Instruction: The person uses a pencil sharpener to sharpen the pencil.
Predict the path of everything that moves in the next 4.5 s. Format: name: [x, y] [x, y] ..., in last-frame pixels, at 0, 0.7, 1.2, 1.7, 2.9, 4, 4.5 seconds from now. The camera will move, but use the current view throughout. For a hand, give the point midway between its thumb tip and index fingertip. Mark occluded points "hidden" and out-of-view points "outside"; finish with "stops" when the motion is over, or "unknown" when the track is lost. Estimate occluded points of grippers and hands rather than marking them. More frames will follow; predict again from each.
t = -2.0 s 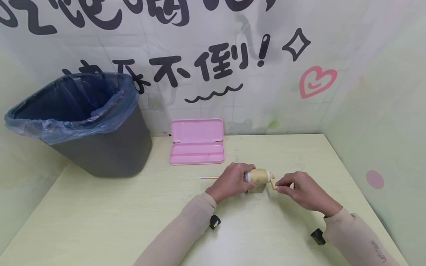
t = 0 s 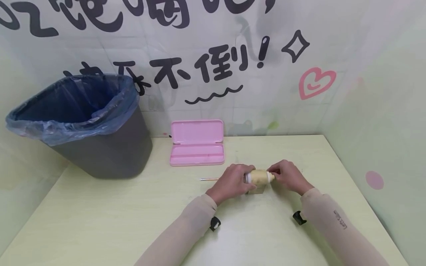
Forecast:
right hand: [263, 174] [263, 185] [263, 190] [265, 193] [270, 178] [264, 163] [262, 165]

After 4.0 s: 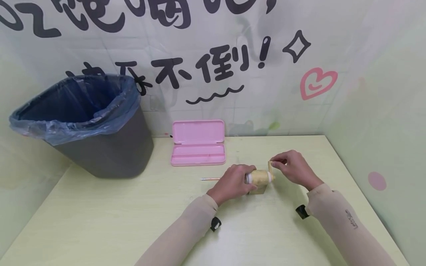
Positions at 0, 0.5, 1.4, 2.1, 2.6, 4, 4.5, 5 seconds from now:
right hand: [265, 163] [263, 165] [265, 180] [265, 190] [266, 192] [272, 178] [267, 165] [264, 163]

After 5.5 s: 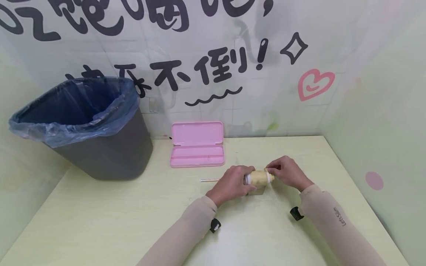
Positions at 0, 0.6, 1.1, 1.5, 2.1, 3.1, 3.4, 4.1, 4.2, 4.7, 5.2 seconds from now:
right hand: [261, 170] [264, 180] [262, 187] [264, 191] [266, 195] [270, 176] [268, 169] [262, 164] [262, 165] [261, 172] [264, 181]

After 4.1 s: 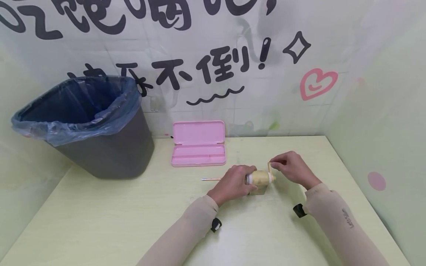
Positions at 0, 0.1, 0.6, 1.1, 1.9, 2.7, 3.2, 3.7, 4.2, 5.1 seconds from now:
right hand: [264, 164] [263, 165] [263, 172] [266, 181] [265, 192] [270, 191] [271, 177] [268, 167] [266, 163] [266, 183]

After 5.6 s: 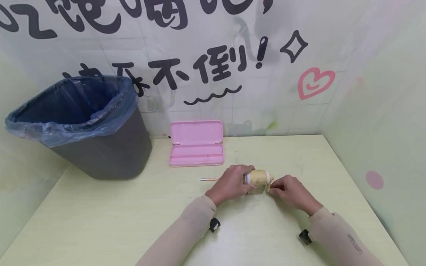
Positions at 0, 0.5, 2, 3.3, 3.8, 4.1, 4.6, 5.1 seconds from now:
right hand: [263, 191] [265, 194] [264, 163] [262, 186] [263, 192] [264, 194] [269, 189] [269, 176]

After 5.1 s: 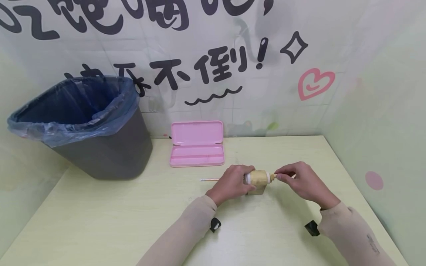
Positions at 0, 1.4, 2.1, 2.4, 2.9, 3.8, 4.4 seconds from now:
right hand: [270, 176] [265, 163] [262, 176] [264, 185] [263, 191] [268, 192] [270, 178]

